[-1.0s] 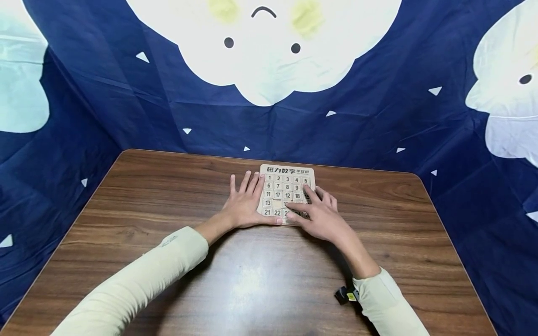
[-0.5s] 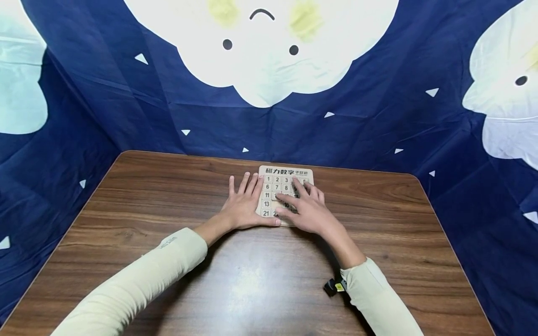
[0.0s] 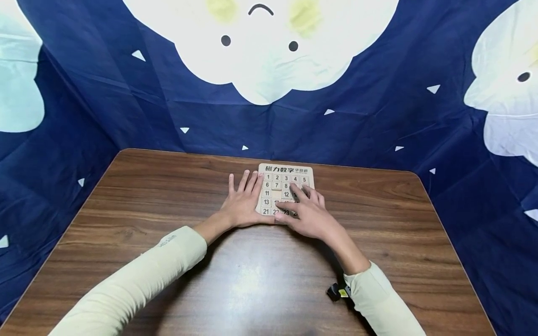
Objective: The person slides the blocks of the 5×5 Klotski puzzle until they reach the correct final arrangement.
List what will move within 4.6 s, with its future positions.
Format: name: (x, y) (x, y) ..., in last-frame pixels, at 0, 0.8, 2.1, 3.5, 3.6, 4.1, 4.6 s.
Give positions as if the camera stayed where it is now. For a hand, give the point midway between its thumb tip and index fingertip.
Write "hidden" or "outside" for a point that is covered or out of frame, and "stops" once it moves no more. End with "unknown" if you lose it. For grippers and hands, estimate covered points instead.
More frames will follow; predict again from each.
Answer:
wooden tile number 12: (287, 194) (276, 193) (276, 194) (276, 194) (276, 194) (276, 194) (267, 193)
right hand: (269, 210) (273, 203) (278, 207) (258, 204) (257, 207) (265, 203) (264, 206)

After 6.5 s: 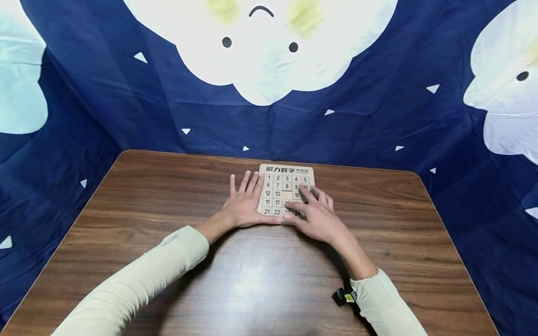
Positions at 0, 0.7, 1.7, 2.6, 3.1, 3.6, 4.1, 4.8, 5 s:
right hand: (278, 211) (273, 202) (266, 200) (263, 202) (262, 204) (271, 201) (275, 201) (283, 201) (285, 202)

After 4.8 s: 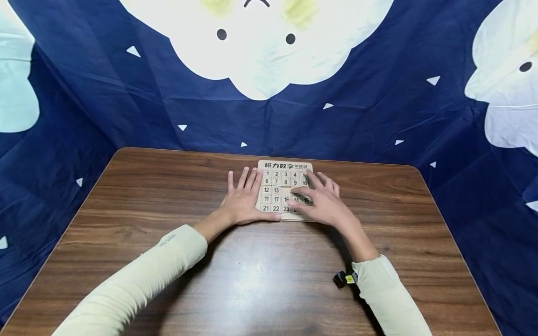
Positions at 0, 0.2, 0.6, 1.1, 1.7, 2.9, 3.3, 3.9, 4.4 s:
right hand: (282, 198) (284, 198) (281, 200) (288, 202) (285, 206) (270, 197) (279, 196) (267, 195) (262, 202)

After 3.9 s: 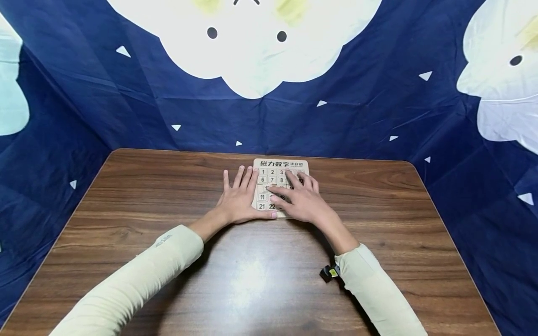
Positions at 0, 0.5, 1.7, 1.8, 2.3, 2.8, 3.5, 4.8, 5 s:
wooden tile number 17: (272, 197) (272, 197) (272, 197) (272, 197) (270, 197) (257, 197) stops
right hand: (263, 193) (257, 201) (293, 207) (292, 208) (291, 207) (289, 210) (290, 209) (287, 213) (275, 214)

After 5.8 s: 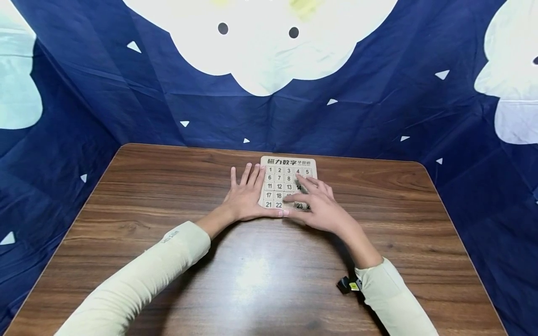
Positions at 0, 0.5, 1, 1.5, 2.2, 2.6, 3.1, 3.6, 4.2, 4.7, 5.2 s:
wooden tile number 16: (289, 195) (289, 195) (289, 195) (289, 195) (289, 195) (289, 195) (289, 196) (279, 195) stops
wooden tile number 17: (269, 195) (269, 195) (269, 195) (269, 195) (269, 195) (269, 195) (269, 195) (269, 195) (269, 195) (268, 205) (277, 205)
wooden tile number 18: (279, 195) (279, 195) (279, 195) (279, 195) (279, 195) (270, 196) (269, 195) (269, 195) (269, 195) (269, 195) (266, 204)
wooden tile number 21: (268, 204) (268, 204) (269, 204) (279, 205) (279, 205) (279, 205) (279, 205) (279, 205) (280, 204) (284, 205) (287, 205)
wooden tile number 22: (279, 205) (288, 206) (289, 206) (289, 205) (289, 205) (289, 205) (289, 205) (289, 204) (288, 196) (288, 196) hidden
right hand: (276, 208) (283, 213) (265, 210) (271, 207) (269, 206) (267, 201) (281, 201) (282, 204) (275, 205) (267, 203) (263, 201)

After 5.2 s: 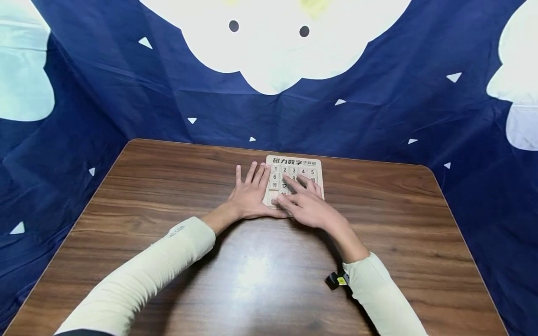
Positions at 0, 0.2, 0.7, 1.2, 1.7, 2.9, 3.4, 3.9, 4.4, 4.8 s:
wooden tile number 16: (284, 195) (283, 195) (274, 194) (274, 195) (274, 201) stops
wooden tile number 17: (282, 204) (284, 204) (283, 195) (282, 195) (281, 194) (274, 194) (274, 194) (274, 194) (284, 195) (284, 195)
wooden tile number 18: (274, 202) (283, 199) (283, 199) (283, 199) (283, 199) (283, 199) (283, 199) (292, 194) stops
right hand: (269, 199) (276, 195) (275, 194) (271, 197) (274, 194) (286, 197) (284, 200) (283, 193) (277, 195) (284, 189)

